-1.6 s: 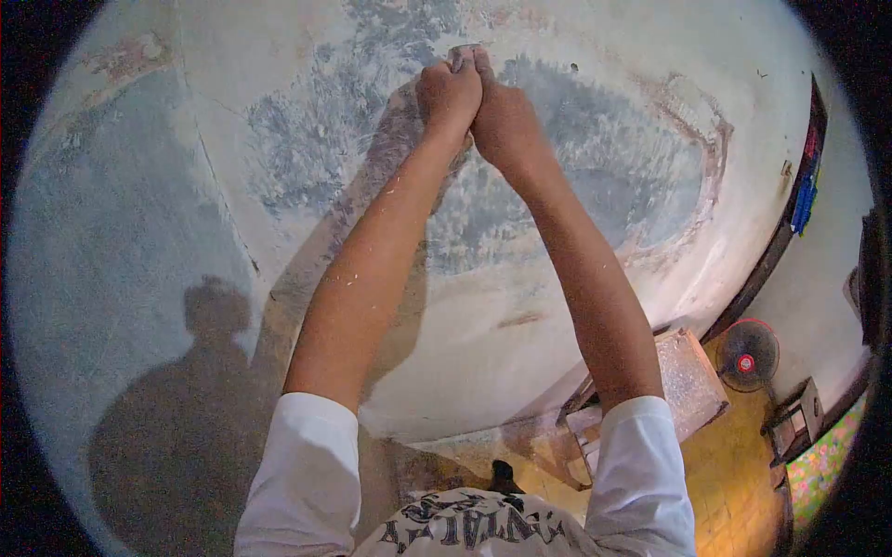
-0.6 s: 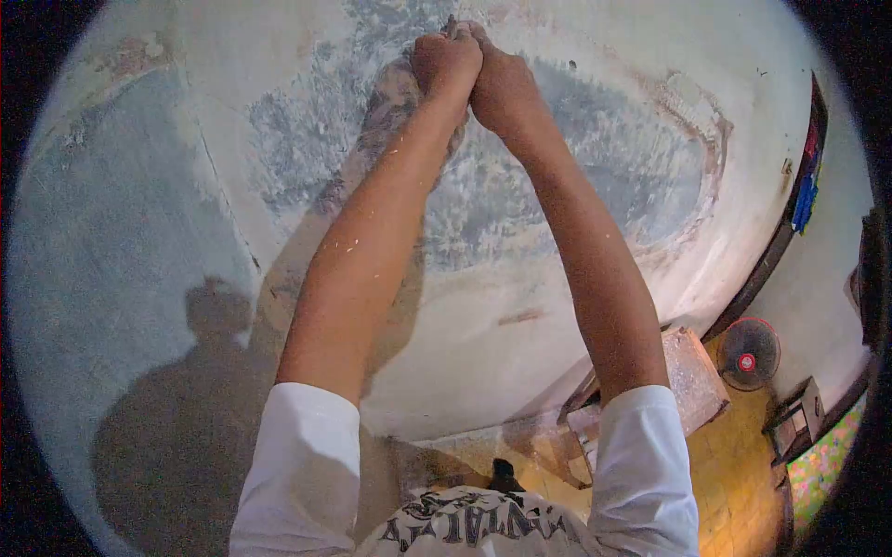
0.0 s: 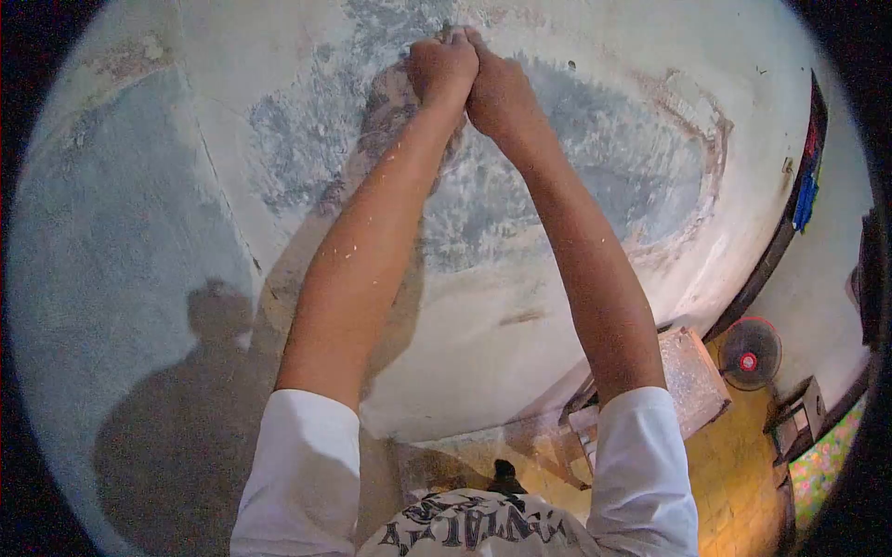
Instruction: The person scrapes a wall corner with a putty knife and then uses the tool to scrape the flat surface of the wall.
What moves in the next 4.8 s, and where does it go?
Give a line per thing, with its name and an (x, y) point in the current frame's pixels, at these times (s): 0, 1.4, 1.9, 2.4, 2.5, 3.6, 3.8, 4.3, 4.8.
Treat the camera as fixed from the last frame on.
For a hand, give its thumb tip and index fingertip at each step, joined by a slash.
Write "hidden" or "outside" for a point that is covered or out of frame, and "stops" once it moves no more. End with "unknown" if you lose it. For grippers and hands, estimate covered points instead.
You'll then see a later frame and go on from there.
metal putty knife with paint-crusted handle: (470, 63) (465, 61) (463, 15) (474, 79) (474, 77) (475, 73) (477, 75) (478, 68) (481, 61)
left hand: (462, 32)/(447, 53) (458, 33)/(438, 50) outside/(438, 12) (464, 43)/(450, 64) (466, 45)/(451, 64) (470, 45)/(454, 61) (472, 47)/(456, 63) (475, 41)/(459, 55) (478, 33)/(459, 49)
right hand: (463, 79)/(475, 33) (458, 69)/(468, 32) (460, 37)/outside (459, 100)/(478, 46) (463, 104)/(479, 53) (465, 96)/(480, 49) (471, 102)/(477, 64) (468, 97)/(478, 51) (472, 86)/(478, 44)

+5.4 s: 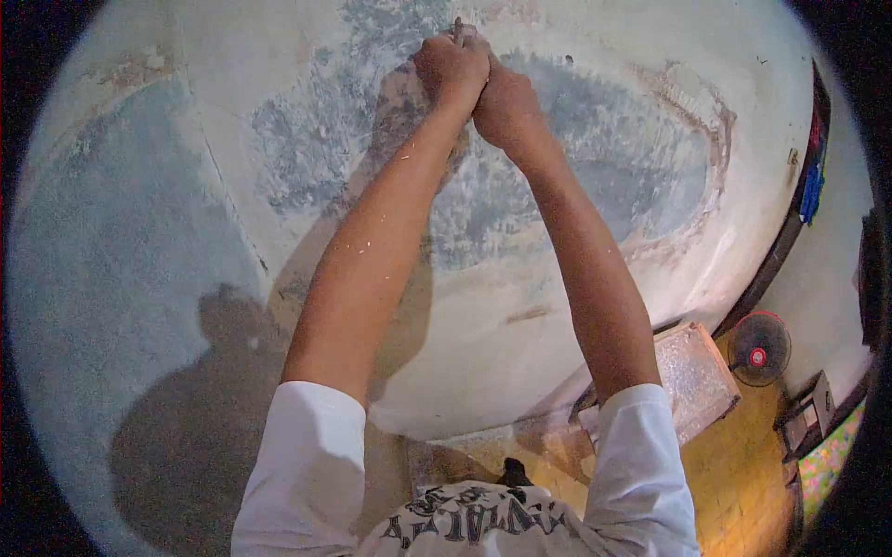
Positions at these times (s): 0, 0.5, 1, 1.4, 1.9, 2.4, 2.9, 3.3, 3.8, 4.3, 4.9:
metal putty knife with paint-crusted handle: (479, 61) (472, 95) (478, 78) (480, 73) (476, 69) (471, 62) (477, 58) (477, 49) (480, 54) (476, 53) (471, 41)
left hand: (476, 36)/(457, 52) (468, 65)/(458, 88) (470, 46)/(457, 67) (469, 45)/(454, 66) (465, 32)/(454, 53) (467, 33)/(451, 49) (473, 24)/(456, 46) (470, 17)/(453, 36) (472, 22)/(463, 47) (463, 23)/(455, 45) (467, 14)/(448, 32)
right hand: (472, 88)/(476, 56) (462, 127)/(480, 73) (475, 101)/(479, 59) (478, 97)/(480, 58) (460, 92)/(476, 49) (465, 78)/(470, 48) (471, 70)/(472, 44) (470, 65)/(477, 31) (474, 82)/(485, 30) (462, 72)/(474, 27) (462, 61)/(468, 30)

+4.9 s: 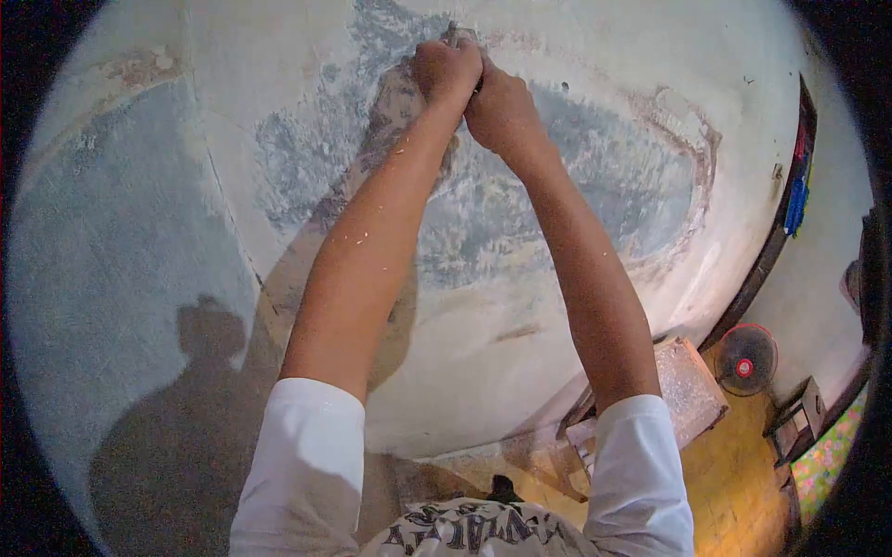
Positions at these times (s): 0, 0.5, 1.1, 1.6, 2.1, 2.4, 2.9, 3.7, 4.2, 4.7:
metal putty knife with paint-crusted handle: (474, 67) (472, 82) (478, 79) (478, 66) (477, 83) (471, 130) (514, 315) (615, 274) (583, 209) (544, 79)
left hand: (472, 40)/(451, 56) (467, 51)/(451, 71) (470, 52)/(457, 70) (470, 40)/(453, 58) (467, 50)/(456, 69) (464, 90)/(457, 120) (512, 263)/(497, 288) (618, 281)/(611, 292) (579, 207)/(577, 223) (539, 84)/(530, 87)
right hand: (465, 86)/(473, 56) (461, 103)/(473, 63) (470, 100)/(477, 62) (467, 90)/(473, 71) (473, 107)/(475, 58) (469, 175)/(482, 108) (522, 361)/(519, 299) (614, 312)/(620, 268) (595, 247)/(600, 191) (577, 107)/(551, 72)

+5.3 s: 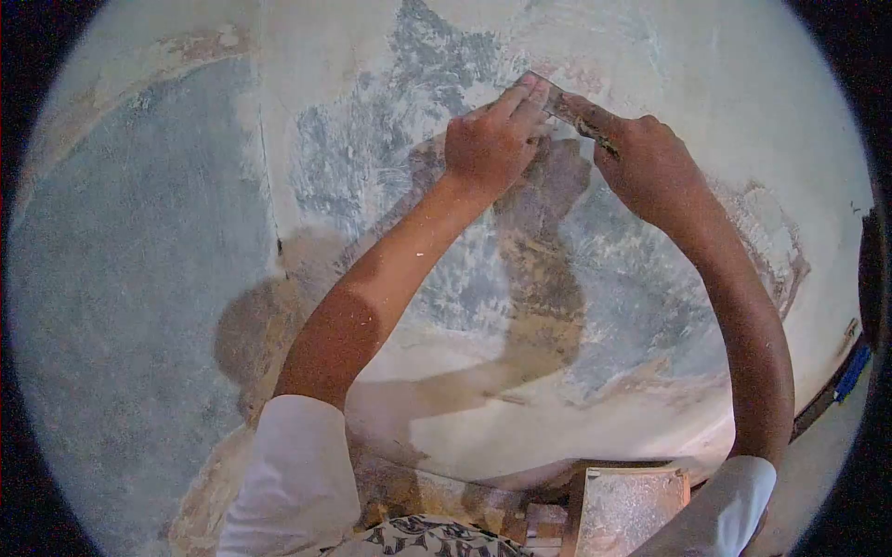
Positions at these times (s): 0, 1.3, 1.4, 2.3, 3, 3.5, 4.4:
metal putty knife with paint-crusted handle: (569, 111) (560, 114) (552, 114) (538, 105) (540, 119) (539, 115) (543, 109)
left hand: (531, 131)/(540, 86) (520, 124)/(533, 86) (520, 124)/(532, 88) (504, 119)/(518, 81) (512, 126)/(520, 89) (509, 120)/(520, 82) (508, 116)/(518, 82)
right hand: (602, 147)/(576, 106) (598, 158)/(575, 110) (591, 157)/(571, 116) (567, 148)/(550, 108) (559, 156)/(548, 116) (555, 153)/(547, 111) (558, 142)/(548, 100)

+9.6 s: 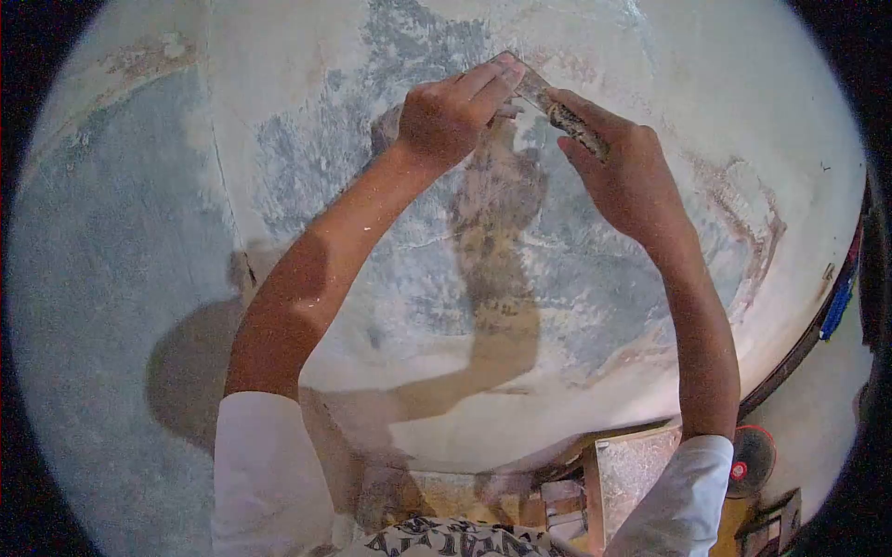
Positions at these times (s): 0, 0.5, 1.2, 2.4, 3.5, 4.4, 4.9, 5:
metal putty knife with paint-crusted handle: (551, 104) (546, 99) (550, 98) (517, 74) (550, 105) (525, 75) (567, 116) (580, 112)
left hand: (500, 108)/(519, 69) (496, 101)/(516, 69) (495, 102)/(515, 65) (473, 80)/(490, 48) (499, 105)/(517, 71) (479, 80)/(487, 47) (519, 104)/(508, 91) (518, 93)/(510, 102)
right hand: (568, 141)/(557, 101) (568, 136)/(557, 98) (570, 135)/(559, 95) (550, 113)/(538, 73) (575, 144)/(565, 104) (546, 106)/(537, 73) (581, 150)/(581, 104) (585, 150)/(591, 103)

